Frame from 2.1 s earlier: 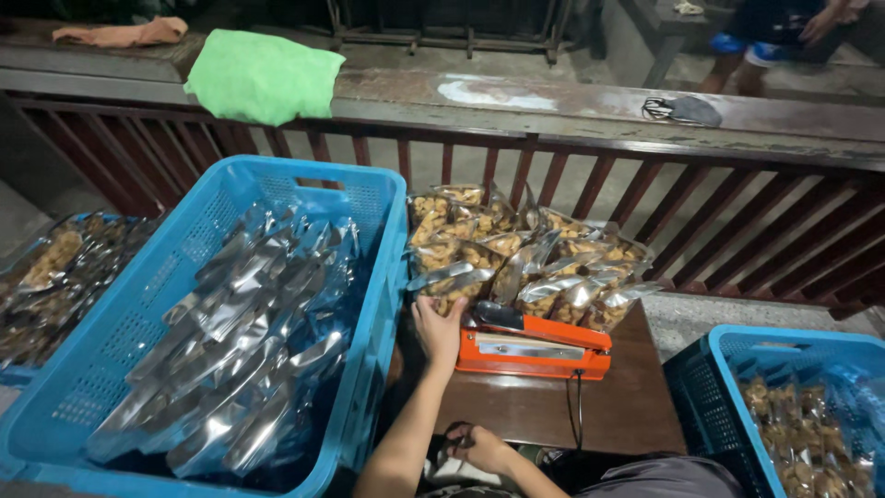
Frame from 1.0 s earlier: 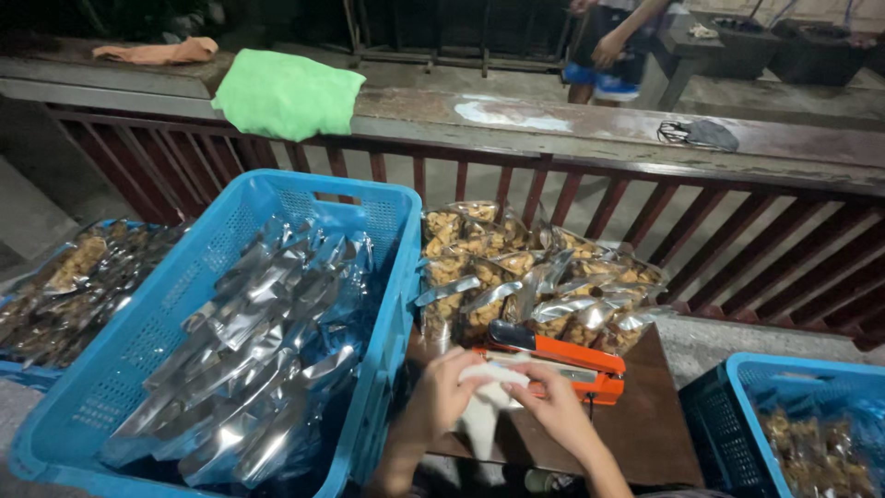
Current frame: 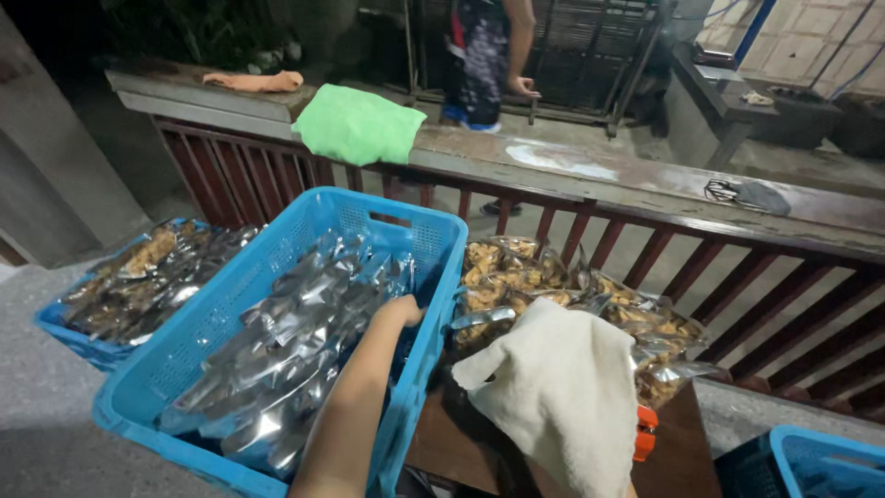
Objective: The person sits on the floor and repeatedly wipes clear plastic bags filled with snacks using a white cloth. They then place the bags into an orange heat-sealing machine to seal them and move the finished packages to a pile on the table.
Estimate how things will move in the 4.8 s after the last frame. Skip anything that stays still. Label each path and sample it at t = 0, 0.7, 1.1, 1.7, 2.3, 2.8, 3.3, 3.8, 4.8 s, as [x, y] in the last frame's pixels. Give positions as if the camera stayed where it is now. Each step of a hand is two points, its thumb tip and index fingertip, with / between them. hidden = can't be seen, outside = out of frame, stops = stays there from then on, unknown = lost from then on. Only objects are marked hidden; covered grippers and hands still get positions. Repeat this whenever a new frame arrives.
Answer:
white cloth: [560, 387] [583, 408] [607, 409] [596, 469] [649, 446] [576, 464] [599, 495] [600, 497] [610, 483]
clear foil-backed snack bag: hidden [383, 356] [423, 320] [541, 484] outside outside outside outside outside
left hand: [425, 317]/[412, 318] [379, 343]/[374, 346] [419, 256]/[435, 252] [571, 406]/[562, 393] [560, 406]/[551, 415] [573, 420]/[567, 410] [577, 423]/[590, 421] [575, 423]/[588, 420] [565, 413]/[567, 411]
right hand: [557, 397]/[544, 376] [576, 421]/[571, 386] [580, 429]/[584, 384] [604, 453]/[607, 421] [699, 450]/[657, 419] [588, 474]/[595, 424] [608, 456]/[598, 433] [603, 459]/[605, 429] [647, 457]/[651, 442]

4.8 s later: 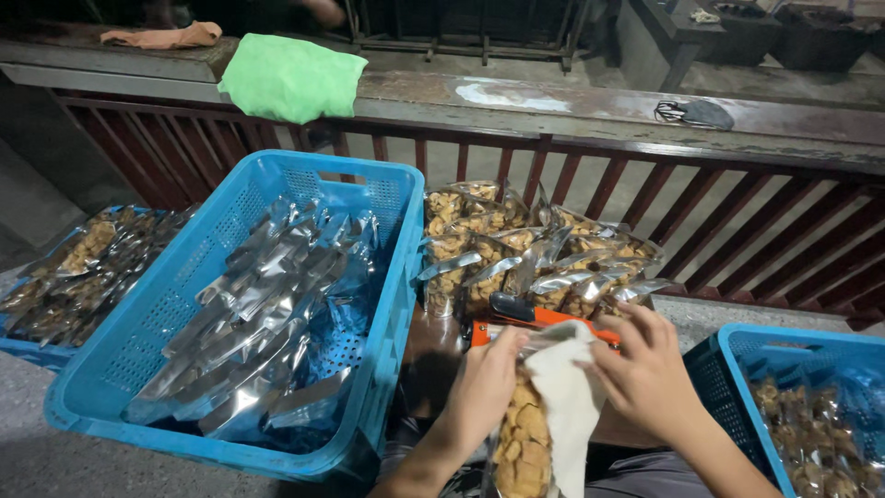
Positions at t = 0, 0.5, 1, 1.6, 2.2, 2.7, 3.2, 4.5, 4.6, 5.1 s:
white cloth: [567, 394] [529, 369] [535, 375] [534, 374] [548, 371] [523, 317] [496, 357] [481, 358] [497, 348] [480, 395]
clear foil-backed snack bag: [524, 432] [499, 415] [477, 402] [483, 400] [537, 336] [523, 365] [461, 293] [466, 312] [469, 329] [449, 320]
left hand: [520, 338]/[523, 336] [531, 364]/[516, 340] [506, 320]/[512, 318] [490, 303]/[498, 300] [523, 322]/[505, 292] [525, 382]/[520, 329] [448, 322]/[484, 308] [442, 312]/[485, 298] [466, 328]/[479, 302] [440, 331]/[420, 299]
right hand: [597, 366]/[601, 353] [543, 352]/[543, 329] [551, 372]/[549, 346] [559, 370]/[558, 350] [544, 374]/[542, 346] [537, 333]/[534, 284] [491, 403]/[522, 345] [491, 381]/[487, 337] [488, 348]/[493, 304] [478, 383]/[483, 347]

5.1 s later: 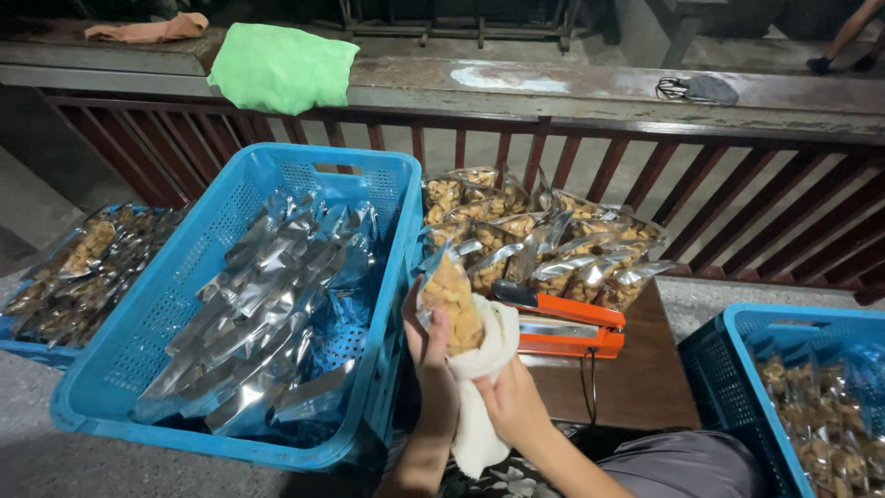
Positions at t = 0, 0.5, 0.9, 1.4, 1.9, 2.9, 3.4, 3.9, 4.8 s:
white cloth: [484, 380] [387, 250] [402, 265] [382, 323] stops
clear foil-backed snack bag: [449, 307] [349, 349] [366, 337] [547, 366] [560, 371] stops
left hand: [440, 318]/[419, 287] [266, 392]/[298, 328] [300, 348]/[345, 302] [506, 304]/[488, 286] [517, 291]/[508, 279] [509, 280]/[495, 291] [506, 295]/[494, 295] stops
right hand: [481, 369]/[485, 332] [402, 311]/[390, 290] [421, 336]/[403, 296] [568, 384]/[551, 374] [574, 376]/[553, 377] [576, 368]/[556, 374] stops

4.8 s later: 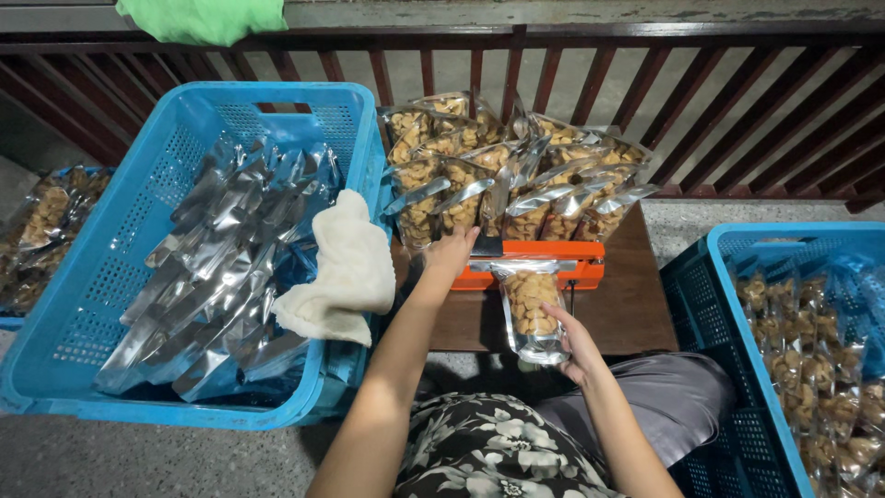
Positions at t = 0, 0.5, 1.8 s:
left hand: [476, 230]/[459, 236] [475, 229]/[465, 232] [486, 272]/[485, 248]

